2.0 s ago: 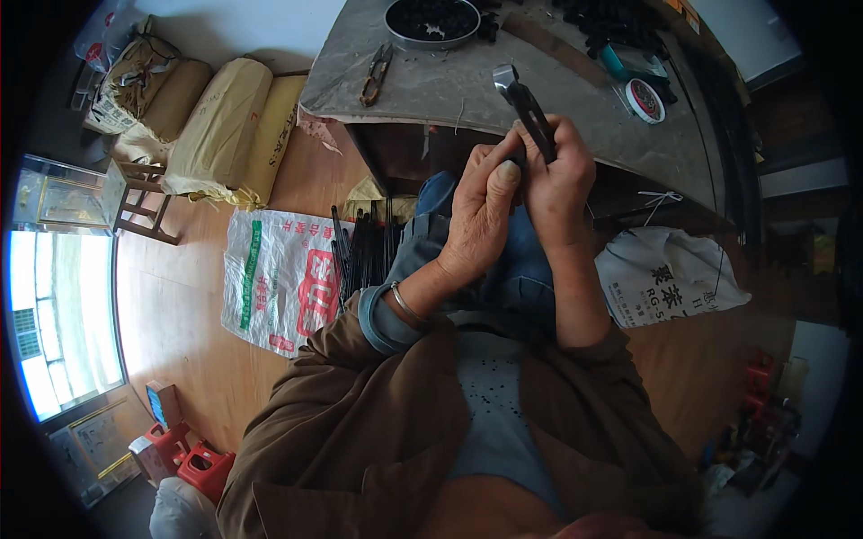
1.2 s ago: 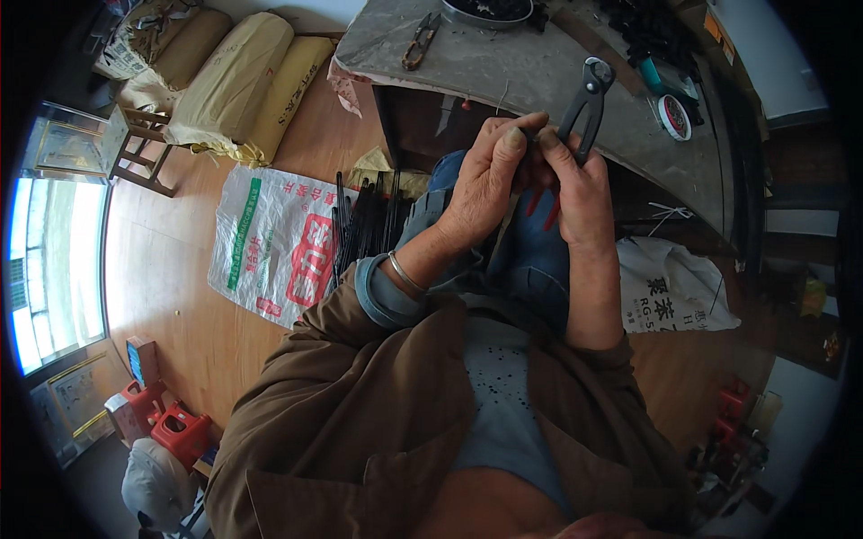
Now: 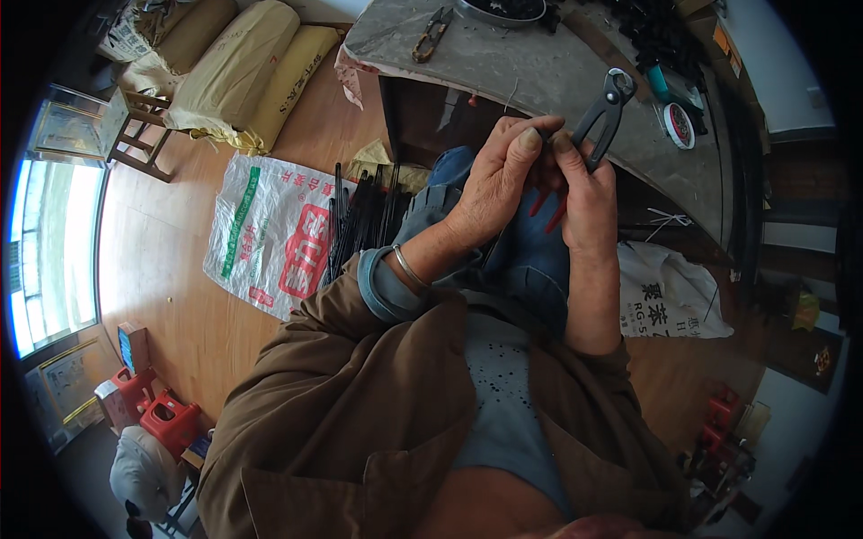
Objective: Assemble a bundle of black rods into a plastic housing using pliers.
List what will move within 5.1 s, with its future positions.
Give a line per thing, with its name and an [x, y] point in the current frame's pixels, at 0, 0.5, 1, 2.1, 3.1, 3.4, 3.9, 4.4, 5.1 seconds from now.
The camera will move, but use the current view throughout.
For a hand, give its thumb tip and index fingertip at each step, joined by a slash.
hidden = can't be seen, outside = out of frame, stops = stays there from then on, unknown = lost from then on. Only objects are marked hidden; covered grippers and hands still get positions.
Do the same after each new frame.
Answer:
red-handled pliers: [591, 141] [589, 142] [570, 152] [601, 244] [624, 131] [632, 134] stops
black rod bundle with housing: [529, 186] [529, 190] [514, 184] [536, 214] [252, 164] [314, 255] hidden hidden hidden
bundle of long black rods: hidden hidden hidden hidden hidden hidden [751, 206] [787, 176] [753, 111]
left hand: [536, 133]/[559, 124] [535, 135]/[557, 125] [510, 99]/[548, 120] [556, 126]/[555, 177] [187, 108]/[187, 102] [320, 162]/[308, 165] [351, 187]/[334, 177] [425, 180]/[427, 182] unknown
right hand: [562, 137]/[551, 150] [561, 136]/[550, 152] [545, 157]/[531, 139] [586, 249]/[580, 251] [601, 134]/[623, 126] [697, 143]/[702, 141] [741, 190]/[751, 198] [786, 180]/[786, 191] [704, 153]/[696, 155]

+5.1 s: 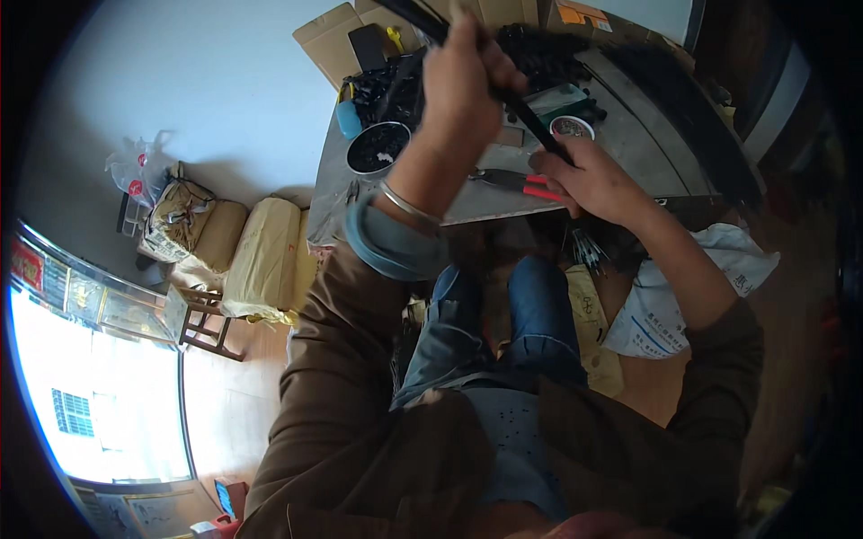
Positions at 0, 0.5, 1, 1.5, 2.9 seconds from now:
bundle of long black rods: [506, 94] [425, 52] [441, 91] [483, 106] [464, 100]
left hand: outside/[498, 27] outside [359, 18]/[434, 22] [460, 22]/[488, 49] [453, 60]/[466, 58]
right hand: [536, 159]/[541, 163] [419, 97]/[428, 110] [448, 118]/[447, 134] [489, 170]/[493, 172] [529, 196]/[536, 176]

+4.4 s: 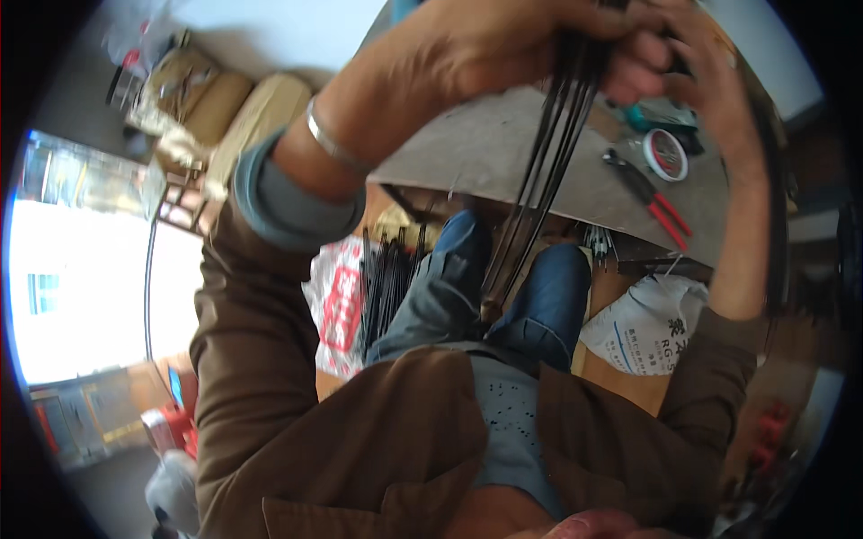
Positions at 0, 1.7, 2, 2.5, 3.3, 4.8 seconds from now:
bundle of long black rods: [556, 128] [594, 155] [609, 144] [601, 133] [601, 141] [601, 144]
left hand: [625, 3]/[664, 25] [612, 150]/[631, 78] [650, 135]/[662, 124] [638, 116]/[649, 110] [635, 110]/[651, 107] [640, 117]/[654, 112]
right hand: [712, 80]/[703, 35] [585, 133]/[570, 115] [657, 99]/[657, 90] [658, 101]/[663, 100] [677, 99]/[673, 86] [683, 114]/[686, 101]

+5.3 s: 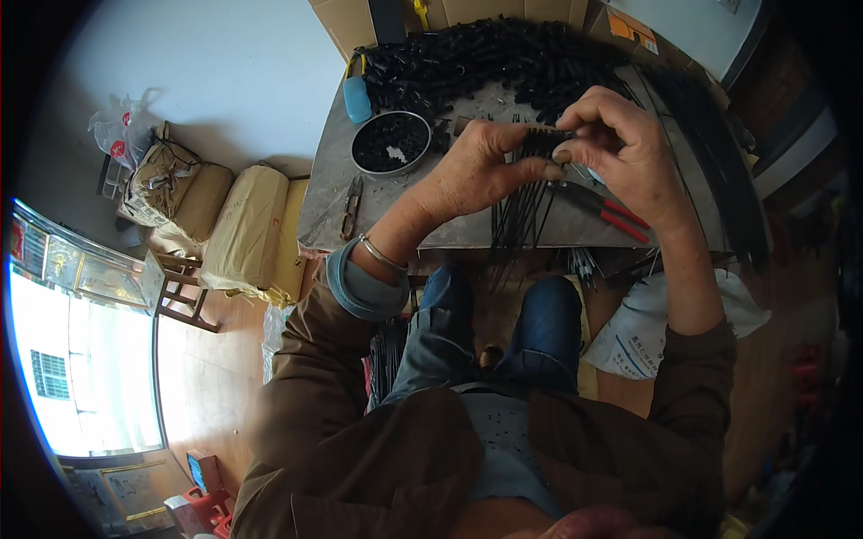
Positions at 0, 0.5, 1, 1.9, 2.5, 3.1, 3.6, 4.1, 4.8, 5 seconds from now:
bundle of long black rods: [526, 191] [519, 198] [526, 194] [534, 202] [537, 222] hidden hidden [538, 228] stops
left hand: [553, 179]/[558, 151] [550, 180]/[554, 142] [540, 234]/[535, 189] [530, 259]/[525, 190] [526, 267]/[524, 195] unknown
right hand: [562, 146]/[570, 131] [532, 153]/[553, 129] [511, 117]/[527, 113] [597, 118]/[599, 117] [538, 123]/[534, 117] [539, 131]/[535, 126] [538, 130]/[535, 125] [541, 129]/[538, 124] [535, 127]/[532, 122] [532, 117]/[528, 113]

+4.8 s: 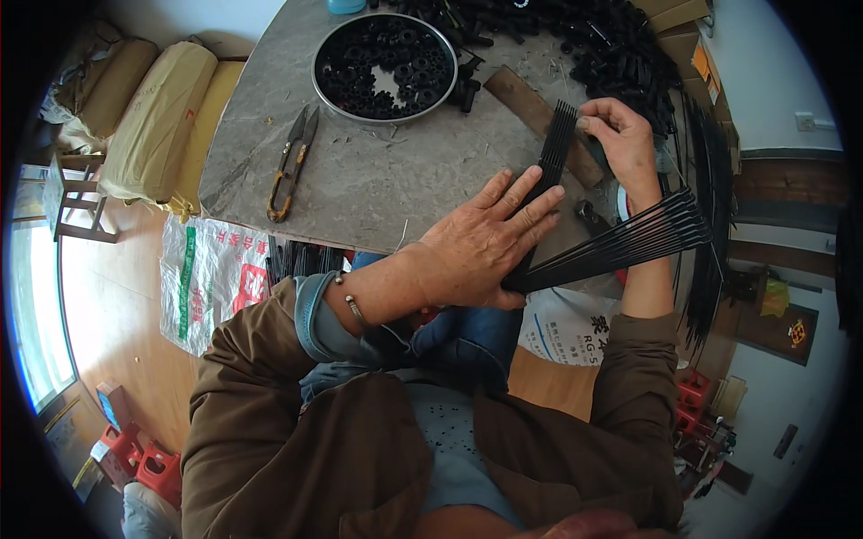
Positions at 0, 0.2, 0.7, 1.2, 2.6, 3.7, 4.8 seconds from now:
bundle of long black rods: [551, 258] [551, 257] [553, 254] [553, 261] [538, 273] [540, 273] [459, 357]
thin metal wire: hidden hidden hidden hidden [600, 159] [573, 129] hidden
right hand: [583, 120]/[582, 111] [589, 110]/[587, 101] [650, 125]/[650, 121] [667, 144]/[669, 135] [615, 162]/[607, 147] [593, 130]/[587, 118] [472, 379]/[466, 375]

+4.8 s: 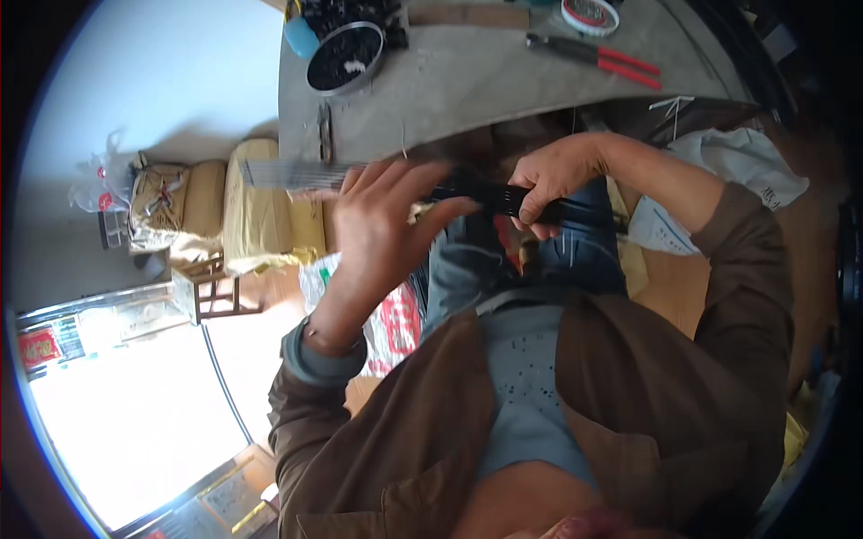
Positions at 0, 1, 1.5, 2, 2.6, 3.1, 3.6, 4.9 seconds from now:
bundle of long black rods: [479, 195] [506, 164] [506, 179] [520, 229] [531, 229] [552, 198] [558, 192] [533, 236]
thin metal wire: hidden hidden [519, 142] [519, 148] hidden hidden hidden [536, 144]
left hand: [453, 193]/[435, 176] [507, 167]/[519, 167] [518, 167]/[531, 164] [519, 167]/[530, 165] [513, 172]/[527, 153] outside outside [479, 134]/[484, 128]
right hand: [520, 224]/[520, 228] [509, 263]/[509, 257] [540, 250]/[532, 243] [709, 219]/[580, 217] [523, 204]/[504, 198] [545, 179]/[528, 174] [551, 176]/[536, 173] [520, 189]/[507, 188]

